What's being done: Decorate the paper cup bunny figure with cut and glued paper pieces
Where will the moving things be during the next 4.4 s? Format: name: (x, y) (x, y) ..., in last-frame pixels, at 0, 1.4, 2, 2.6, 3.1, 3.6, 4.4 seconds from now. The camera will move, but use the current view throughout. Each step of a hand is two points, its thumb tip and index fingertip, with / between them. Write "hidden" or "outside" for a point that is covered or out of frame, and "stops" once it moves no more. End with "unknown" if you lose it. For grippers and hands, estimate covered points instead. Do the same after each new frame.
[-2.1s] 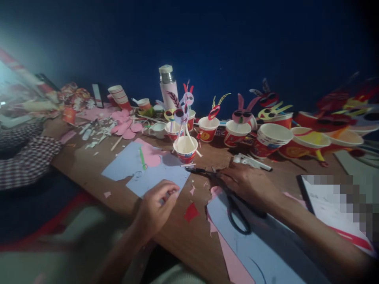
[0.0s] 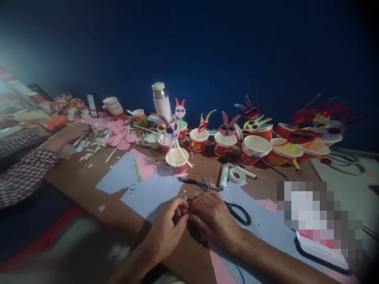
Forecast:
black pen: (198, 183) (194, 180) (185, 182) (172, 162) stops
small red paper piece: (188, 211) (171, 184) (173, 181) (176, 181) (181, 182) (198, 159) (229, 140)
black-handled scissors: (218, 196) (218, 196) (218, 196) (218, 200) (219, 202) (269, 182) (239, 161)
left hand: (185, 213)/(188, 210) (171, 184)/(169, 185) (175, 180)/(173, 182) (177, 179)/(176, 180) (183, 178)/(182, 181) (199, 156)/(197, 158) (229, 140)/(225, 144)
right hand: (192, 214)/(190, 215) (211, 185)/(209, 184) (201, 202)/(200, 202) (230, 212)/(229, 207) (232, 216)/(232, 210) (270, 179)/(243, 200) (238, 177)/(222, 172)

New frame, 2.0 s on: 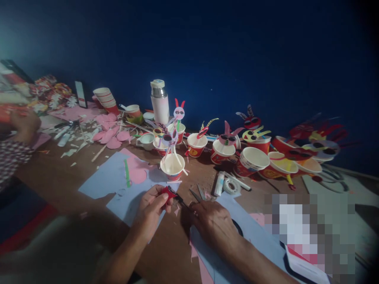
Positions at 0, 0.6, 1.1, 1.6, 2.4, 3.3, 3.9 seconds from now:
black pen: (182, 204) (172, 189) stops
small red paper piece: (168, 194) (170, 194) (176, 198) (198, 177) (234, 160) (234, 164) (232, 164)
black-handled scissors: (205, 204) (212, 213) (214, 217) (272, 209) (243, 183) stops
left hand: (169, 194)/(168, 195) (172, 192)/(170, 193) (179, 194)/(178, 196) (200, 174)/(197, 175) (235, 161)/(229, 164) (236, 163)/(231, 161) (234, 161)/(233, 160)
right hand: (194, 215)/(193, 215) (224, 228)/(223, 222) (226, 233)/(226, 226) (274, 208)/(241, 221) (241, 204)/(222, 190) (257, 215)/(228, 192) (252, 214)/(230, 195)

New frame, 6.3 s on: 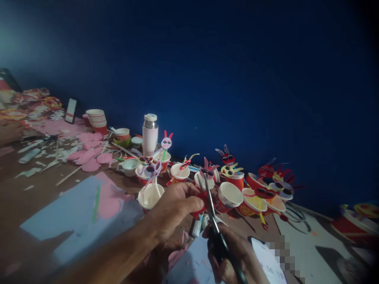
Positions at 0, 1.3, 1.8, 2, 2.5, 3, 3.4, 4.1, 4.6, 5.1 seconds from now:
small red paper piece: (200, 205) (200, 198) (200, 197) (199, 197) (196, 197) (196, 199) (195, 199) (201, 193) (195, 194) (194, 194)
left hand: (205, 204)/(204, 200) (203, 203)/(204, 205) (203, 204)/(203, 204) (203, 204)/(203, 205) (202, 205)/(202, 207) (201, 207)/(200, 209) (199, 208)/(198, 209) (211, 201)/(207, 203) (202, 204)/(201, 207) (200, 206)/(201, 207)
right hand: (220, 262)/(204, 236) (216, 264)/(205, 236) (218, 264)/(203, 238) (217, 264)/(203, 233) (218, 268)/(202, 234) (213, 266)/(202, 237) (209, 266)/(203, 240) (217, 258)/(204, 226) (217, 267)/(203, 230) (217, 269)/(204, 233)

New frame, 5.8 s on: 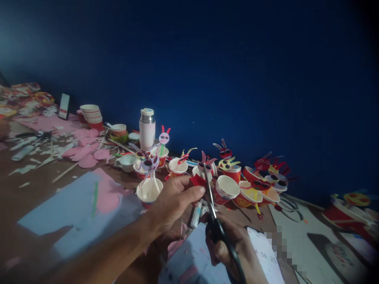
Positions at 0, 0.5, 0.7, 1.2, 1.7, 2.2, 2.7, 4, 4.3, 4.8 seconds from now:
small red paper piece: (198, 182) (196, 185) (195, 186) (193, 184) (200, 182) (195, 186) (194, 186) (194, 189) (198, 186) (199, 186)
left hand: (205, 189)/(205, 197) (203, 195)/(202, 200) (201, 195)/(199, 201) (198, 197)/(197, 199) (204, 191)/(204, 197) (196, 196)/(197, 199) (193, 196)/(194, 197) (194, 196)/(191, 199) (200, 192)/(202, 194) (201, 191)/(201, 194)
right hand: (213, 243)/(201, 218) (213, 249)/(201, 226) (213, 253)/(200, 227) (213, 256)/(200, 229) (215, 247)/(200, 221) (212, 259)/(199, 223) (212, 260)/(199, 229) (211, 258)/(197, 229) (212, 252)/(200, 221) (212, 252)/(200, 222)

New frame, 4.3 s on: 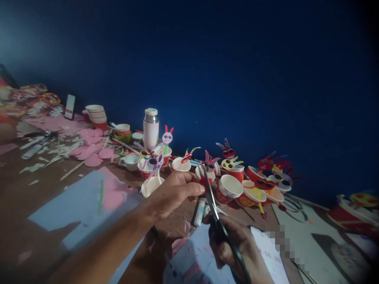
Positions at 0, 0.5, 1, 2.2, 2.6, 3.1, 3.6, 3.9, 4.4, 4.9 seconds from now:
left hand: (205, 189)/(207, 191) (205, 189)/(205, 191) (203, 192)/(204, 194) (203, 194)/(205, 196) (200, 194)/(203, 197) (205, 190)/(206, 195) (203, 192)/(207, 196) (202, 193)/(207, 197) (202, 193)/(203, 197) (215, 199)/(217, 195)
right hand: (217, 247)/(204, 219) (217, 247)/(204, 219) (219, 253)/(204, 223) (216, 251)/(204, 220) (215, 255)/(204, 227) (220, 247)/(206, 219) (218, 255)/(204, 221) (219, 254)/(205, 222) (217, 257)/(203, 222) (222, 251)/(203, 226)

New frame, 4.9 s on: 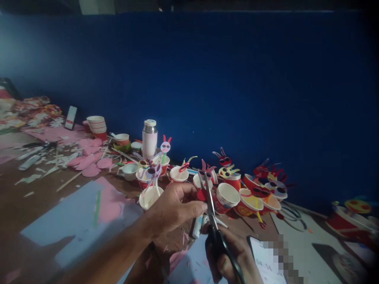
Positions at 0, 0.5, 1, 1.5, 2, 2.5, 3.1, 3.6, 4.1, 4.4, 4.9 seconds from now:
small red paper piece: (202, 196) (197, 194) (195, 195) (192, 194) (192, 195) (202, 206) (204, 202) (202, 196) stops
black-handled scissors: (214, 226) (211, 227) (211, 230) (211, 231) (210, 229) (241, 209) (237, 209) (224, 213) (214, 221) stops
left hand: (210, 207)/(213, 203) (199, 199)/(192, 206) (197, 203)/(191, 208) (195, 204)/(194, 206) (196, 204)/(192, 207) (202, 208)/(206, 214) (204, 202)/(203, 201) (205, 199)/(204, 200) (203, 202)/(201, 202) (204, 203)/(201, 205) (204, 203)/(204, 205)
right hand: (218, 260)/(200, 236) (212, 264)/(198, 232) (213, 269)/(199, 233) (215, 268)/(200, 236) (215, 268)/(201, 239) (242, 222)/(225, 213) (238, 220)/(222, 211) (224, 236)/(214, 220) (214, 247)/(205, 223) stops

